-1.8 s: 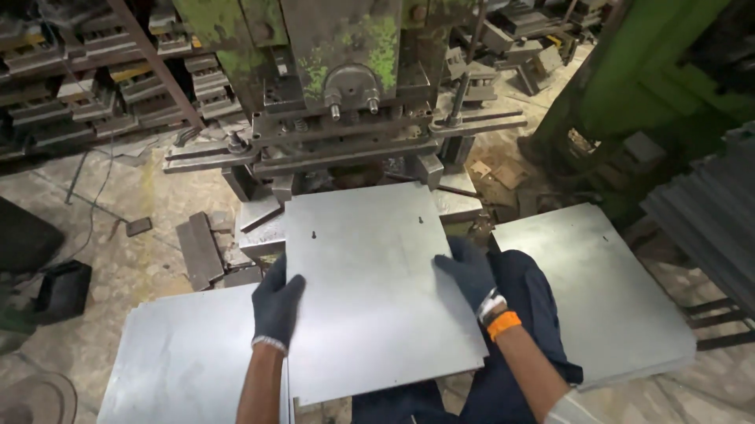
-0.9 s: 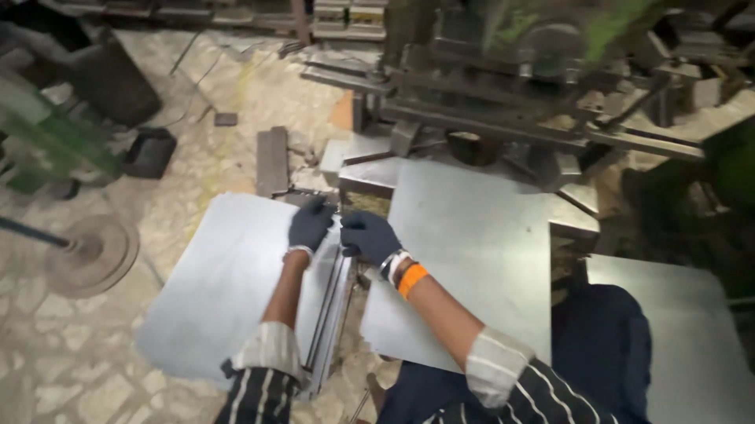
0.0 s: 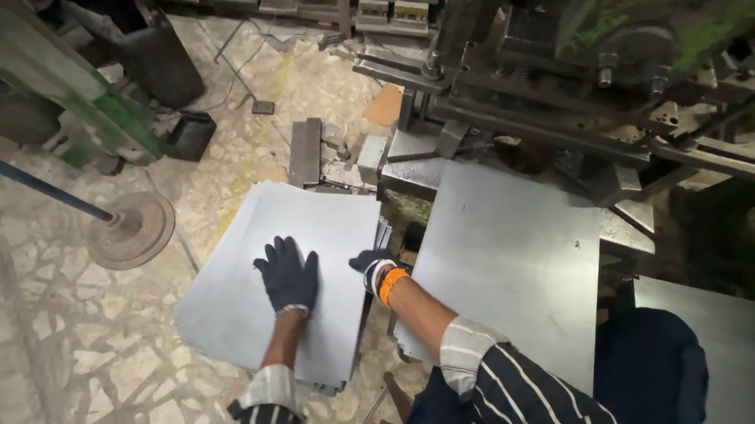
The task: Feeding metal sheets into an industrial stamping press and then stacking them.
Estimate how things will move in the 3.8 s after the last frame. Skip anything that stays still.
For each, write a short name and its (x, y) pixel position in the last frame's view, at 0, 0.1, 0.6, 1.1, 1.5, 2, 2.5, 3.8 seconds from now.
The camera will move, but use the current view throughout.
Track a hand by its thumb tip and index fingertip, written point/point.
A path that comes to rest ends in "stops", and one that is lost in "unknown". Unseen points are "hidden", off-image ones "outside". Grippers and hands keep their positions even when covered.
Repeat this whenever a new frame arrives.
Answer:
grey metal sheet: (301, 280) (302, 280) (432, 261) (540, 245) (556, 203) (558, 191) (546, 189) (540, 181)
left hand: (315, 251)/(288, 237) (310, 245)/(287, 234) (356, 243)/(340, 225) (468, 219)/(449, 195) (487, 182)/(475, 162) (518, 158)/(485, 154) (517, 156)/(486, 152) (518, 148)/(485, 143)
right hand: (366, 273)/(363, 268) (358, 261)/(351, 251) (550, 236)/(546, 220) (666, 277)/(681, 248) (675, 207)/(678, 194) (680, 182)/(684, 175) (665, 183)/(669, 177) (672, 174)/(681, 165)

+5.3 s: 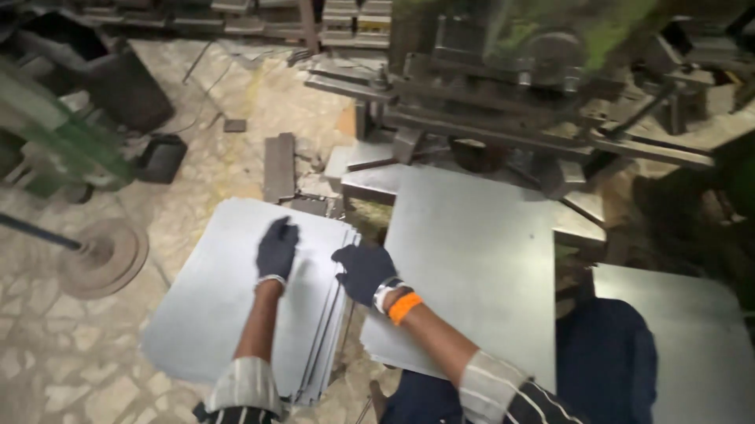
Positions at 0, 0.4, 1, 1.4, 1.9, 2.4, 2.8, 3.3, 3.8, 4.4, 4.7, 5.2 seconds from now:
grey metal sheet: (242, 294) (242, 292) (261, 268) (381, 251) (486, 204) (482, 172) (481, 171) (474, 170) (470, 172) (468, 239) (450, 275) (459, 268)
left hand: (296, 227)/(288, 220) (212, 267)/(178, 250) (230, 270)/(213, 257) (313, 254)/(313, 239) (437, 184)/(418, 175) (441, 136)/(419, 137) (440, 139)/(422, 137) (437, 138)/(417, 137) (435, 137)/(413, 134) (424, 226)/(403, 209) (407, 265)/(392, 238) (437, 240)/(405, 211)
right hand: (343, 275)/(341, 257) (313, 279)/(320, 279) (295, 262)/(307, 263) (472, 246)/(473, 238) (567, 199)/(573, 194) (565, 149)/(568, 147) (565, 150)/(568, 149) (562, 152)/(565, 151) (559, 152)/(561, 151) (562, 249)/(574, 223) (554, 290)/(555, 268) (520, 262)/(548, 255)

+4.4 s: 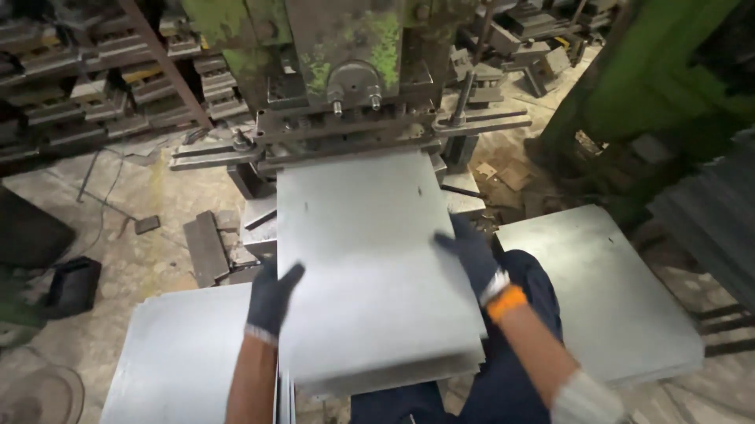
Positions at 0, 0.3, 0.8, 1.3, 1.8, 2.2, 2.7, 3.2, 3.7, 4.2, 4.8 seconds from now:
grey metal sheet: (372, 257) (371, 298) (371, 284) (385, 277) stops
grey metal sheet: (189, 359) (189, 359) (189, 359) (189, 359) (153, 363) (160, 363) (272, 297) (368, 200) (363, 180) stops
left hand: (308, 264)/(290, 254) (303, 307)/(285, 286) (326, 272)/(294, 255) (122, 326)/(104, 319) (209, 364)/(172, 366) (184, 364)/(166, 359) (224, 337)/(225, 317) (308, 221)/(294, 213) (298, 179)/(290, 180) stops
right hand: (428, 238)/(435, 212) (443, 275)/(440, 255) (418, 260)/(442, 244) (250, 344)/(256, 326) (259, 362)/(244, 353) (246, 346)/(259, 339) (365, 261)/(382, 248) (424, 190)/(429, 174) (416, 154)/(421, 148) stops

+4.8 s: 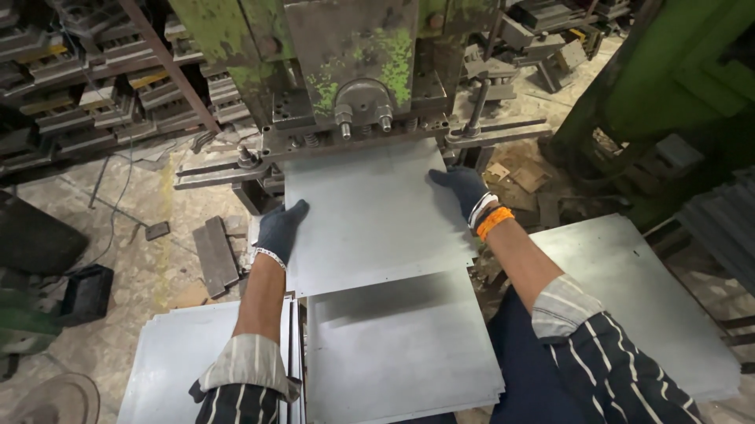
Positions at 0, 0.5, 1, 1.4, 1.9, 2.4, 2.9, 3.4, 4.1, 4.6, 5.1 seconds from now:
grey metal sheet: (373, 212) (374, 212) (376, 208) (383, 293) (399, 324) stops
grey metal sheet: (189, 367) (189, 367) (189, 367) (189, 367) (189, 367) (189, 367) (223, 400) (260, 344) (380, 226) (370, 206) (376, 206)
left hand: (306, 204)/(294, 208) (311, 203)/(298, 203) (317, 199)/(307, 207) (317, 284)/(304, 278) (226, 292)/(214, 290) (119, 358)/(87, 343) (242, 381)/(211, 372) (163, 362)/(167, 354) (321, 224)/(307, 221) (315, 190)/(301, 193) (320, 192)/(306, 196)
right hand: (432, 178)/(441, 175) (434, 175)/(442, 172) (431, 170)/(439, 165) (438, 262)/(458, 235) (419, 259)/(417, 246) (250, 368)/(257, 359) (294, 374)/(310, 369) (321, 305)/(327, 294) (444, 197)/(451, 183) (428, 166)/(434, 158) (431, 165)/(438, 157)

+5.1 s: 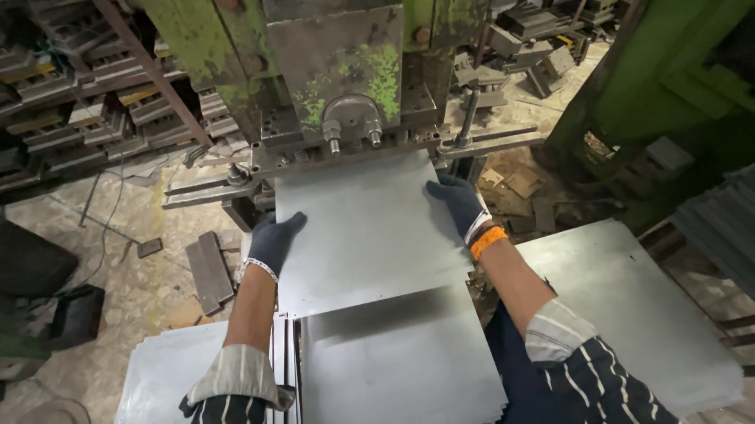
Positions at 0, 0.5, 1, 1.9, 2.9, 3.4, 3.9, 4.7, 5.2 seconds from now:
grey metal sheet: (366, 230) (362, 230) (364, 236) (373, 339) (379, 318) stops
grey metal sheet: (177, 383) (177, 383) (177, 383) (177, 383) (177, 383) outside outside outside outside
left hand: (307, 218)/(292, 221) (307, 217)/(290, 224) (308, 225)/(292, 222) (303, 329)/(282, 304) outside/(180, 419) outside (211, 423)/outside outside outside
right hand: (421, 186)/(428, 177) (419, 189)/(423, 181) (419, 197)/(425, 183) (341, 324)/(337, 297) (253, 422)/(264, 420) (253, 407)/(273, 405) outside/(277, 418) outside/(274, 408) outside/(210, 406)

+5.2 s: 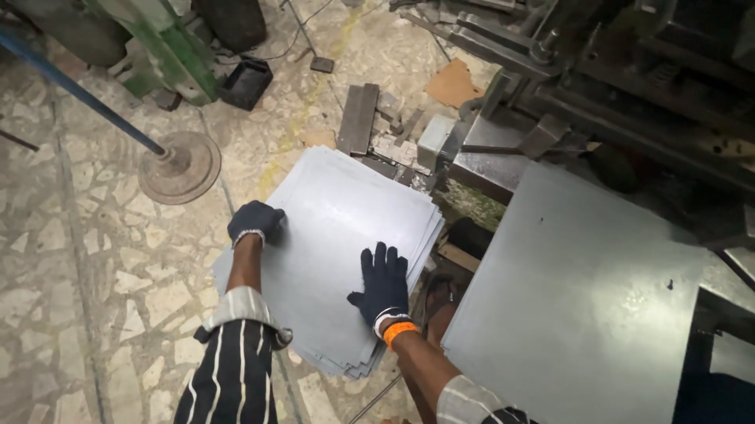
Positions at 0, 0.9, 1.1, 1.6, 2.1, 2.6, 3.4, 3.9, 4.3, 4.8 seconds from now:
grey metal sheet: (333, 253) (356, 200) (441, 228) outside (740, 252) outside outside (735, 221) (711, 225) outside
left hand: (287, 217)/(272, 219) (282, 136)/(265, 136) (338, 162)/(325, 152) (563, 231)/(534, 200) (598, 172)/(563, 160) (601, 156)/(568, 147) (595, 156)/(565, 147) (605, 154)/(553, 146) (578, 149)/(536, 142) (520, 298)/(500, 265)
right hand: (350, 297)/(366, 250) (424, 214)/(435, 196) (521, 235)/(529, 218) outside outside outside outside outside outside (736, 398)/(742, 358)

